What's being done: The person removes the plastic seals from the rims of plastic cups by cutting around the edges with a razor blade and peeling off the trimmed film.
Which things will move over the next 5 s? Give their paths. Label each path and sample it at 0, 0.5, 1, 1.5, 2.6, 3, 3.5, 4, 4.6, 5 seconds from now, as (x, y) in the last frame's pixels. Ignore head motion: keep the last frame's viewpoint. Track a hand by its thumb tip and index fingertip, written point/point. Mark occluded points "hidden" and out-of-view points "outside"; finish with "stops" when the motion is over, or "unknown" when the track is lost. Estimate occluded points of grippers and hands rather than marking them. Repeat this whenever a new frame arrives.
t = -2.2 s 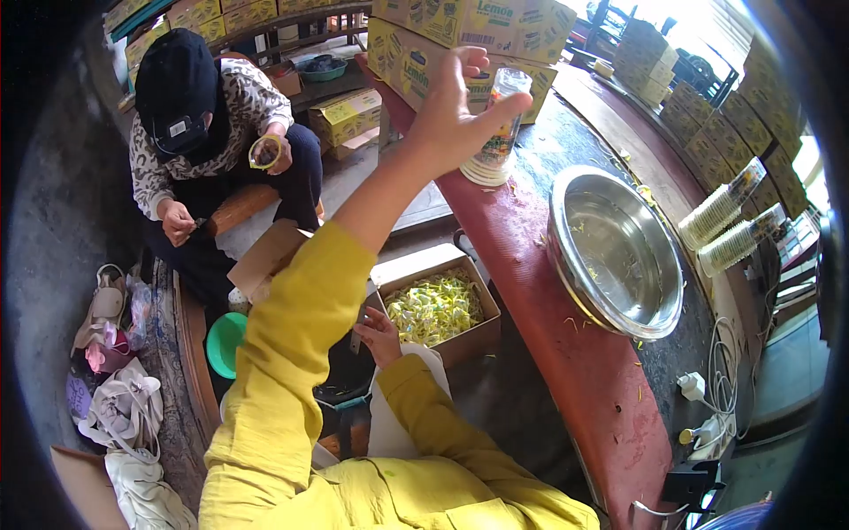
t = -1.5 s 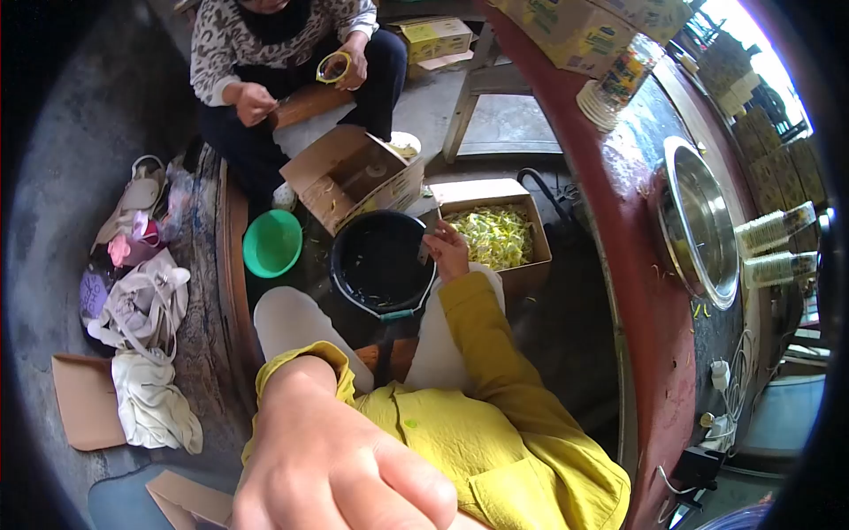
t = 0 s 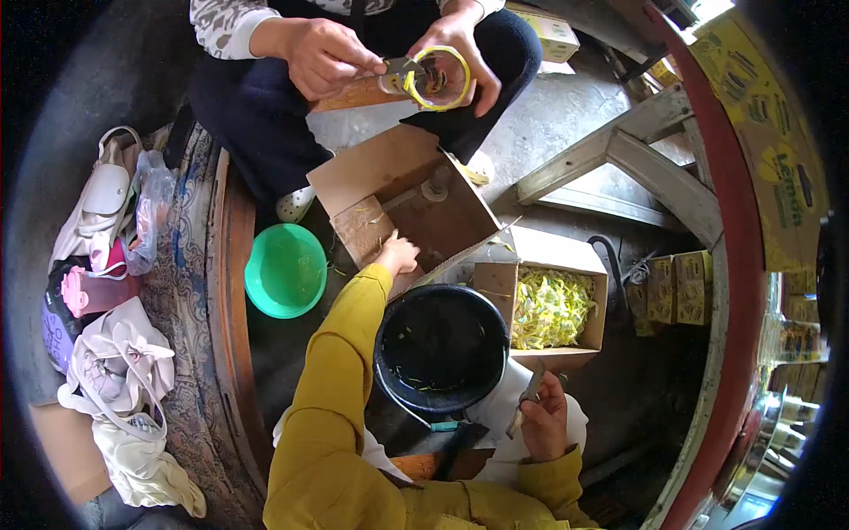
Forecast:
clear printed plastic cup with yellow lemon seal: hidden (382, 264) (382, 264) (384, 262) (404, 319) (452, 479) (456, 448) (477, 488) (496, 515) (472, 481)
metal razor blade: (527, 399) (523, 407) (519, 409) (520, 405) (523, 397) (541, 413) (502, 465) (517, 510) outside (505, 510)
left hand: (409, 261)/(409, 255) (383, 276)/(382, 264) (348, 301)/(343, 281) (383, 281)/(387, 245) (428, 339)/(337, 254) (471, 483)/(412, 466) (474, 452)/(422, 428) (500, 488)/(440, 478) (519, 509)/(454, 514) (496, 481)/(419, 466)
right hand: (524, 405)/(540, 371) (521, 412)/(539, 377) (517, 417)/(534, 384) (514, 414)/(535, 381) (519, 418)/(527, 391) (538, 429)/(550, 397) (500, 470)/(507, 463) (516, 513)/(513, 508) outside (512, 514)/(504, 509)

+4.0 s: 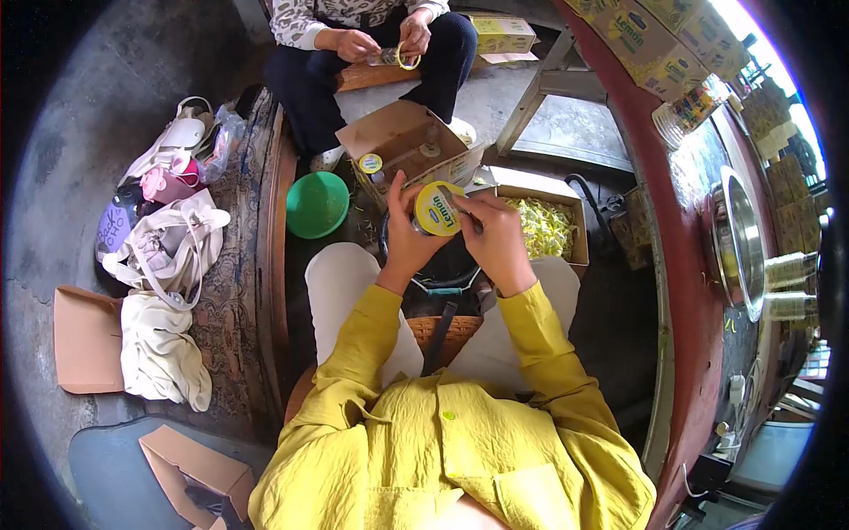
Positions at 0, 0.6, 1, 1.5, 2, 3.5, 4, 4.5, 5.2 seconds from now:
clear printed plastic cup with yellow lemon seal: (436, 211) (442, 196) (427, 188) (432, 190) (441, 197) (426, 203) (428, 207) (422, 223) (388, 223)
metal razor blade: (463, 207) (461, 192) (451, 198) (461, 211) (460, 190) (449, 199) (521, 222) (535, 217) (537, 215)
left hand: (460, 229)/(403, 173) (467, 213)/(404, 155) (448, 203)/(389, 151) (448, 210)/(397, 152) (449, 223)/(407, 145) (433, 225)/(393, 155) (432, 226)/(419, 164) (427, 236)/(429, 179) (418, 221)/(430, 189)
right hand: (465, 215)/(457, 200) (464, 205)/(455, 186) (460, 210)/(449, 196) (477, 223)/(463, 206) (478, 202)/(458, 191) (480, 205)/(463, 199) (520, 226)/(525, 209) (534, 221)/(537, 206) (537, 220)/(540, 204)

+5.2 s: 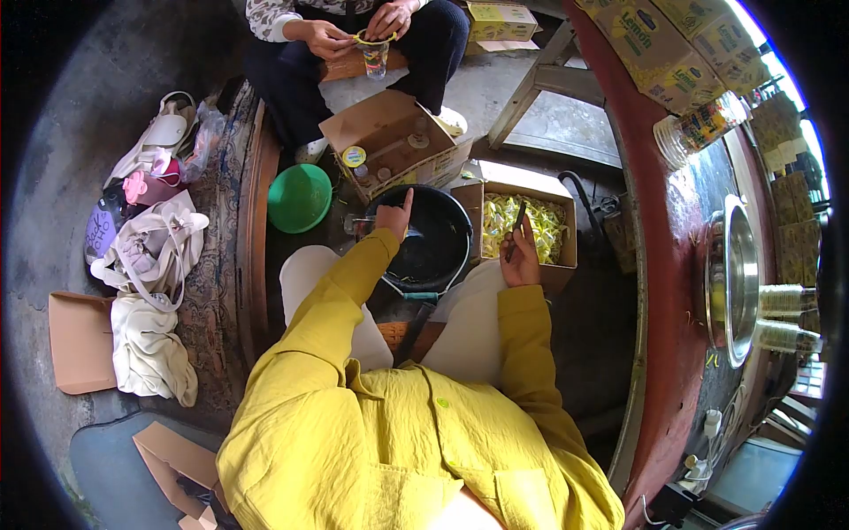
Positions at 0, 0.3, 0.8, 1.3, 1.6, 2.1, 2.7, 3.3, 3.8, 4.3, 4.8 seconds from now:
clear printed plastic cup with yellow lemon seal: (365, 225) (379, 215) (380, 211) (392, 245) (374, 259) (374, 261) (393, 208) (363, 216) (372, 252) (386, 257) (388, 256)
metal razor blade: (517, 227) (518, 227) (512, 228) (509, 227) (510, 226) (509, 228) (482, 207) (408, 197) (401, 228) (412, 236) (411, 235)
left hand: (395, 224)/(409, 190) (395, 221)/(399, 211) (406, 205)/(404, 205) (403, 244)/(398, 233) (392, 259)/(388, 254) (401, 276)/(392, 268) (398, 186)/(402, 179) (372, 264)/(336, 174) (393, 279)/(358, 214) (403, 292)/(367, 216) (404, 291)/(372, 219)
right hand: (516, 232)/(521, 214) (516, 233)/(521, 215) (511, 232)/(516, 215) (510, 233)/(515, 214) (509, 233)/(514, 215) (510, 234)/(514, 218) (479, 219)/(492, 199) (458, 220)/(438, 193) (441, 245)/(393, 231) (450, 252)/(433, 246) (447, 249)/(435, 237)

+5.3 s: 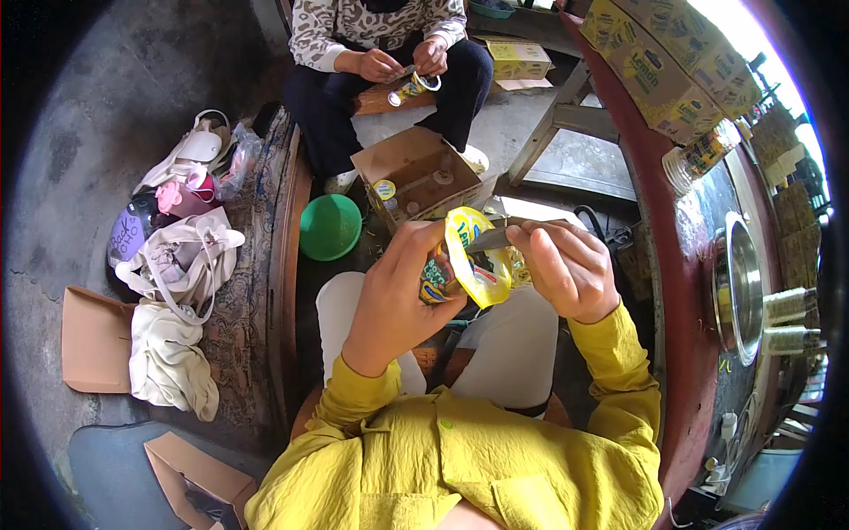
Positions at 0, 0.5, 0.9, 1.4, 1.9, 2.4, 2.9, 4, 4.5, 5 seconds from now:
clear printed plastic cup with yellow lemon seal: (463, 264) (462, 267) (463, 270) (470, 273) (482, 290) (493, 258) (489, 258) (487, 247) (489, 263) (499, 297)
metal razor blade: (497, 238) (492, 250) (496, 254) (504, 257) (531, 239) (519, 226) (521, 230) (528, 218) (527, 227) (536, 236)
left hand: (457, 288)/(451, 229) (461, 301)/(449, 237) (469, 303)/(456, 243) (479, 309)/(470, 246) (482, 342)/(497, 274) (494, 308)/(490, 221) (498, 298)/(493, 233) (478, 290)/(482, 221) (497, 311)/(498, 251) (502, 352)/(527, 314)
right hand: (519, 256)/(522, 226) (516, 262)/(522, 241) (521, 261)/(534, 237) (529, 247)/(543, 231) (533, 258)/(546, 239) (545, 230)/(562, 212) (543, 236)/(558, 212) (546, 227)/(549, 200) (545, 239)/(545, 204) (537, 256)/(544, 222)

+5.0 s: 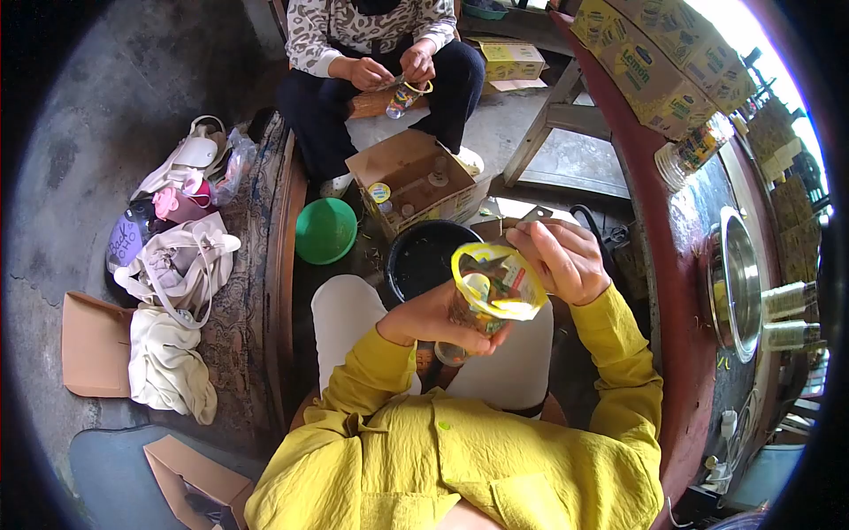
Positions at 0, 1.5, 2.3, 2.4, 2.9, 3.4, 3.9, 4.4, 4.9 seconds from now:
clear printed plastic cup with yellow lemon seal: (486, 297) (483, 325) (448, 315) (451, 312) (457, 257) (443, 254) (448, 270) (469, 278) (470, 263)
metal razor blade: (520, 235) (553, 224) (583, 213) (583, 211) (547, 190) (513, 258) (492, 296) (493, 287) (558, 221)
left hand: (489, 352)/(515, 314) (438, 341)/(510, 344) (434, 343)/(480, 310) (439, 342)/(482, 308) (455, 283)/(464, 236) (480, 286)/(450, 228) (444, 269)/(440, 237) (458, 279)/(468, 247) (478, 280)/(462, 241)
right hand: (524, 255)/(527, 221) (554, 213)/(554, 204) (576, 224)/(577, 228) (576, 223)/(577, 227) (547, 205)/(553, 185) (504, 269)/(522, 258) (511, 296)/(484, 250) (512, 295)/(493, 271) (558, 233)/(560, 220)

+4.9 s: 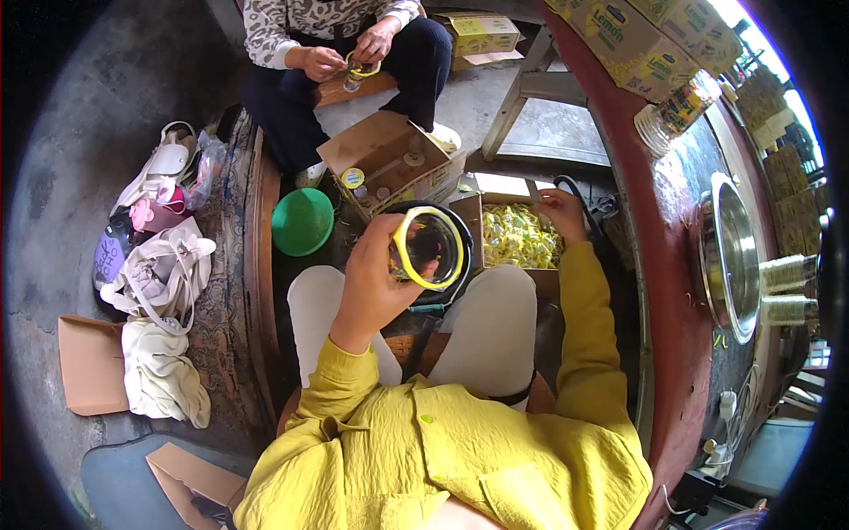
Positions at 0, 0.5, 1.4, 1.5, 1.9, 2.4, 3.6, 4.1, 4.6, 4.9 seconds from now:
clear printed plastic cup with yellow lemon seal: (423, 249) (407, 247) (351, 249) (346, 251) (335, 254) (336, 255) (354, 255) stops
metal razor blade: (535, 193) (541, 205) (417, 241) (409, 244) (397, 255) (395, 263) (408, 230) (402, 232) (415, 236) (412, 245)
left hand: (435, 266)/(412, 226) (422, 262)/(399, 226) (399, 267)/(338, 216) (398, 270)/(334, 219) (360, 303)/(322, 221) (373, 294)/(318, 221) (396, 286)/(334, 224) (390, 290)/(335, 223) (397, 287)/(331, 223) (397, 287)/(331, 224)
right hand: (535, 206)/(537, 193) (540, 205)/(558, 193) (423, 255)/(425, 236) (415, 259)/(417, 243) (396, 269)/(399, 256) (390, 273)/(392, 268) (404, 246)/(406, 238) (405, 247)/(404, 233) (411, 253)/(416, 240) (411, 258)/(410, 248)

